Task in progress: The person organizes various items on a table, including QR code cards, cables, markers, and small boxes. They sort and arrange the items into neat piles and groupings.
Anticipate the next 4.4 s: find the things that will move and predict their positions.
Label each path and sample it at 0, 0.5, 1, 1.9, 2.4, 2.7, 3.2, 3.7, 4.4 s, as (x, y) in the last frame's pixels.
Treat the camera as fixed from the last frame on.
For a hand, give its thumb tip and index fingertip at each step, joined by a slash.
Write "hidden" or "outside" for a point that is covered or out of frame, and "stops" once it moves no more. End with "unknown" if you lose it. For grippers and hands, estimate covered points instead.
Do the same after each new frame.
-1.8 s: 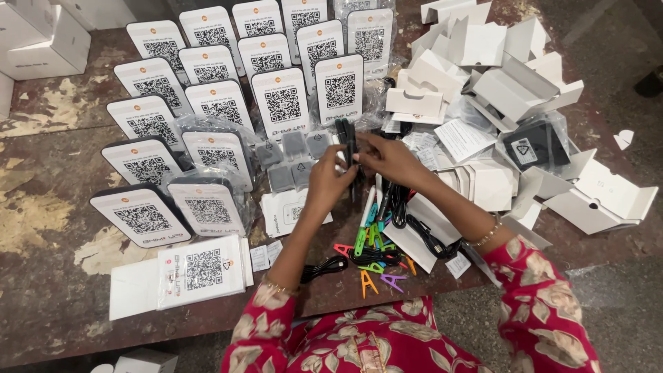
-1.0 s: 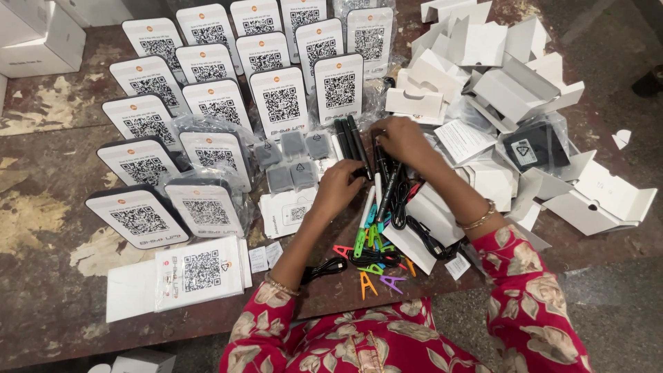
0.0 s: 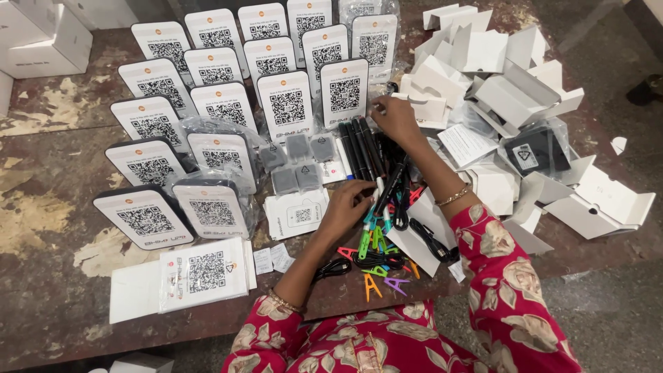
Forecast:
bunch of black markers: (353, 150) (353, 150) (353, 150) (353, 150) (353, 150) (353, 150) (353, 150) (346, 167) (344, 152)
black marker: (367, 143) (366, 147) (364, 151) (364, 151) (364, 151) (364, 151) (364, 151) (361, 170) (360, 153)
black marker with white lettering: (390, 189) (390, 189) (389, 190) (380, 145) (371, 149) (368, 145) stops
left hand: (372, 199)/(373, 185) (383, 209)/(379, 198) (385, 214)/(380, 203) (380, 210)/(377, 188) (384, 213)/(377, 188) (382, 211)/(371, 183) (383, 209)/(368, 180) (357, 193)/(347, 175) (352, 196)/(349, 178)
right hand: (370, 111)/(372, 103) (367, 144)/(368, 124) (379, 146)/(378, 133) (382, 141)/(387, 117) (376, 146)/(376, 133) (378, 150)/(380, 144) (373, 164)/(376, 147) (335, 142)/(336, 123) (370, 167)/(369, 163)

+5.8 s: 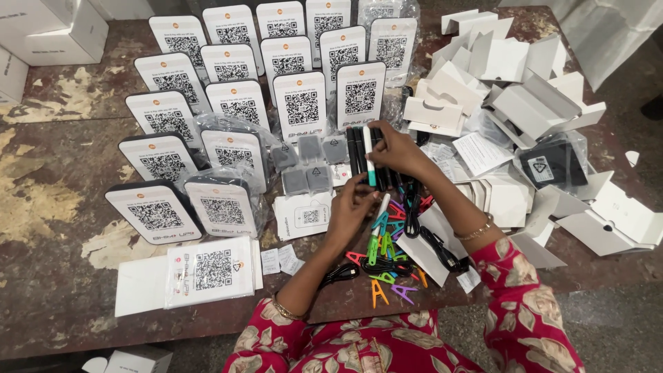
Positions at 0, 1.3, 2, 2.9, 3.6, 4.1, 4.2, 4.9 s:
white marker with green cap: (382, 209) hidden (382, 213) (388, 203) (385, 180) (371, 158) stops
left hand: (375, 195)/(364, 175) (365, 194)/(348, 165) (372, 207)/(375, 196) (379, 218)/(374, 205) (376, 205)/(372, 203) (378, 199)/(360, 172) (376, 199)/(355, 171) (386, 217)/(382, 208)
right hand: (370, 157)/(372, 128) (384, 215)/(380, 205) (399, 199)/(389, 195) (392, 179)/(392, 177) (395, 172)/(398, 160) (372, 166)/(375, 147) (371, 167)/(369, 146) (421, 199)/(398, 199)

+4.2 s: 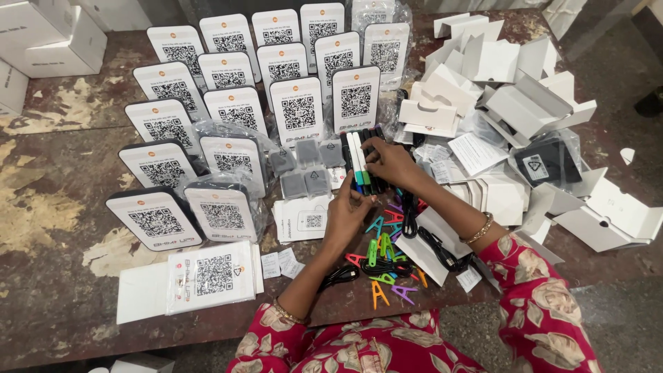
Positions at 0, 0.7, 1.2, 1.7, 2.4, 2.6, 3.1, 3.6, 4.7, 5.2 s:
coiled black cable: (409, 217) (406, 216) (390, 204) (371, 184) (368, 183) (369, 184) (344, 209) (312, 213) (299, 215) (299, 215)
coiled black cable: (340, 276) (340, 276) (340, 276) (340, 276) (340, 276) (340, 276) (340, 276) (340, 276) (310, 238) (301, 233)
coiled black cable: (386, 268) (386, 268) (386, 268) (386, 268) (386, 268) (386, 268) (386, 268) (386, 268) (338, 218) (327, 213)
left hand: (373, 199)/(351, 171) (383, 216)/(379, 208) (391, 221)/(381, 205) (370, 197)/(366, 181) (359, 242)/(343, 188) (347, 234)/(330, 188) (341, 227)/(323, 198) (297, 218)/(297, 204) (290, 234)/(298, 223) (278, 234)/(286, 222)
right hand: (367, 168)/(365, 147) (417, 198)/(395, 198) (412, 199)/(403, 191) (394, 183)/(390, 173) (385, 186)/(390, 179) (386, 187)/(391, 180) (358, 208)/(362, 200) (347, 224)/(343, 216) (353, 205)/(350, 202) (340, 208)/(338, 201)

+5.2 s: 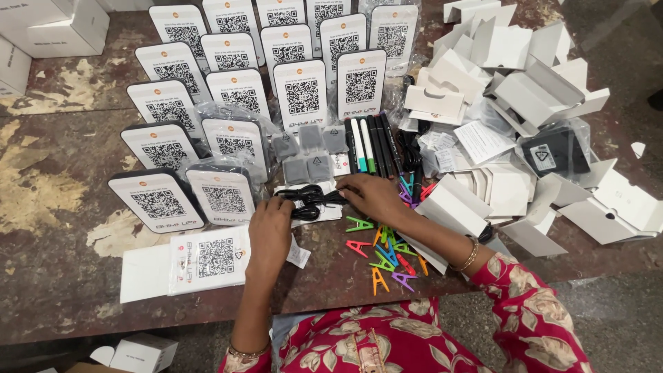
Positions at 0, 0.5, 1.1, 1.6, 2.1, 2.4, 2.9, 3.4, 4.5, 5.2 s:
coiled black cable: (440, 237) (440, 237) (440, 237) (428, 212) (352, 182) (339, 175) (325, 184) stops
unfolded white cardboard box: (444, 220) (444, 220) (444, 220) (444, 220) (444, 220) (444, 220) (444, 220) (444, 220) (437, 228) (491, 188)
left hand: (280, 218)/(289, 206) (302, 219)/(295, 205) (322, 214)/(322, 195) (342, 223)/(340, 207) (346, 185)/(349, 174) (321, 179)/(322, 171) (309, 190)/(308, 178) (313, 193)/(315, 181) (373, 273)/(374, 249) (380, 257)/(383, 232)
right hand: (343, 194)/(342, 187) (348, 199)/(339, 189) (433, 199)/(433, 190) (430, 222)/(424, 193) (364, 189)/(360, 169) (352, 184)/(345, 168) (349, 183)/(345, 173) (364, 176)/(355, 164) (431, 226)/(440, 196) (419, 166)/(419, 143)

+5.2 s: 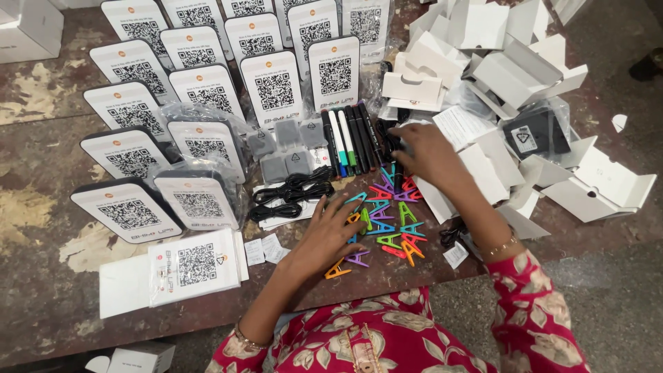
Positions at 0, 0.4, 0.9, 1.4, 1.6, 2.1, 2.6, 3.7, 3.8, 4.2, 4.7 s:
black marker: (399, 176) (396, 170) (393, 163) (386, 135) (364, 136) stops
coiled black cable: (390, 143) (384, 165) (376, 219) (368, 215) (347, 226) stops
coiled black cable: hidden hidden hidden hidden hidden (391, 128) (403, 111) (353, 190) (354, 192) (349, 201) (266, 204)
coiled black cable: hidden hidden hidden hidden hidden (383, 145) (383, 145) (380, 145) (381, 142) (393, 131) (299, 185)
left hand: (362, 251)/(364, 226) (366, 224)/(364, 184) (366, 228)/(373, 214) (367, 221)/(368, 200) (367, 225)/(369, 206) (363, 225)/(365, 207) (361, 224)/(363, 205) (348, 204)/(349, 184) (350, 206)/(354, 186) (341, 209)/(344, 195) (264, 212)/(263, 196)
right hand: (397, 155)/(395, 132) (398, 185)/(397, 175) (388, 178)/(395, 162) (402, 164)/(402, 147) (369, 156)/(368, 138) (386, 127)/(387, 112) (398, 111)/(405, 109) (391, 147)/(383, 144) (393, 142)/(387, 138) (398, 108)/(398, 112) (318, 211)/(303, 200)

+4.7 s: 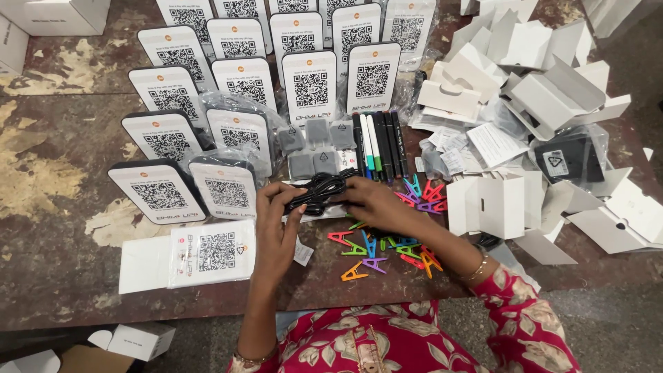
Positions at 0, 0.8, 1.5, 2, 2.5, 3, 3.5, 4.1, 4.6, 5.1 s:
coiled black cable: (306, 199) (317, 196) (320, 199) (338, 199) stops
coiled black cable: hidden hidden hidden (422, 84) (422, 84) (422, 87) (412, 81) (415, 78) (427, 53) (355, 173)
folded white cardboard insert: (449, 98) (449, 98) (449, 98) (456, 95) (481, 64) stops
left hand: (301, 207)/(301, 191) (297, 199)/(298, 188) (297, 208)/(301, 189) (308, 205)/(318, 183) (308, 210)/(319, 186) (307, 207)/(318, 189) (304, 208)/(316, 190) (304, 206)/(313, 189) (302, 205)/(308, 193) (304, 210)/(303, 187)
right hand: (348, 212)/(334, 199) (342, 206)/(340, 177) (337, 207)/(326, 195) (417, 124)/(412, 113) (435, 115)/(456, 103) (430, 88)/(433, 84) (412, 86)/(412, 78) (419, 86)/(426, 58) (434, 54)/(435, 31) (361, 171)/(347, 160)

